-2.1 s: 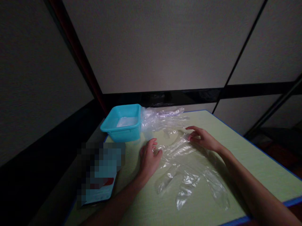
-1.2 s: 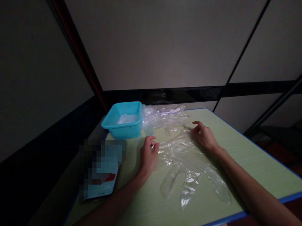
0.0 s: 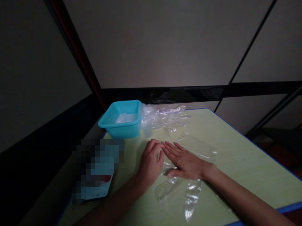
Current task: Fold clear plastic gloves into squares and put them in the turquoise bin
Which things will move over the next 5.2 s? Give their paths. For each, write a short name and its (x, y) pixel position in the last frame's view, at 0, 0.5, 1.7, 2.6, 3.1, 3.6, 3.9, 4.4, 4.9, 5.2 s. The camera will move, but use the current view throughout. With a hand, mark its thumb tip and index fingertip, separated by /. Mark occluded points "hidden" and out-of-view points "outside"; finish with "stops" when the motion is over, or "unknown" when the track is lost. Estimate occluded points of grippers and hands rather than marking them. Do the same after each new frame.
clear plastic glove: (190, 164) (189, 164) (190, 163) (193, 158) (193, 158) (192, 160) (191, 162) stops
left hand: (160, 151)/(166, 150) (171, 164)/(164, 147) (173, 165)/(164, 146) (167, 162)/(157, 144) (156, 152)/(159, 142) (158, 149)/(158, 145) (158, 151)/(159, 152) (161, 148)/(158, 143) (157, 148)/(159, 149) (155, 148)/(156, 146)
right hand: (168, 180)/(161, 149) (168, 174)/(164, 146) (171, 169)/(163, 145) (184, 147)/(180, 131) (174, 159)/(166, 141) (173, 167)/(162, 148) (171, 169)/(161, 151) stops

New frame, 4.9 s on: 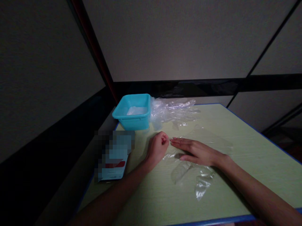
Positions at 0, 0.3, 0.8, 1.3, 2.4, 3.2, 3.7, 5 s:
left hand: (166, 140)/(168, 141) (164, 139)/(165, 138) (160, 136)/(162, 134) (171, 147)/(174, 140) (174, 150)/(173, 137) (174, 151)/(173, 136) (177, 154)/(174, 138) (175, 151)/(173, 136)

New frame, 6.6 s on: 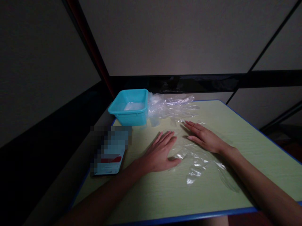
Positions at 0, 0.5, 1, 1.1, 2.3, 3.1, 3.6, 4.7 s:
clear plastic glove: (198, 148) (198, 148) (198, 148) (197, 149) (198, 149) (197, 147) (196, 145) (190, 146)

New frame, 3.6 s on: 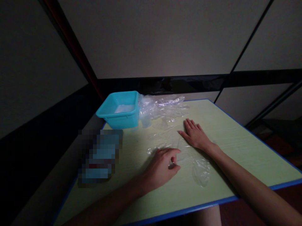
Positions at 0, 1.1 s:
left hand: (176, 166)/(181, 156) (169, 188)/(174, 176)

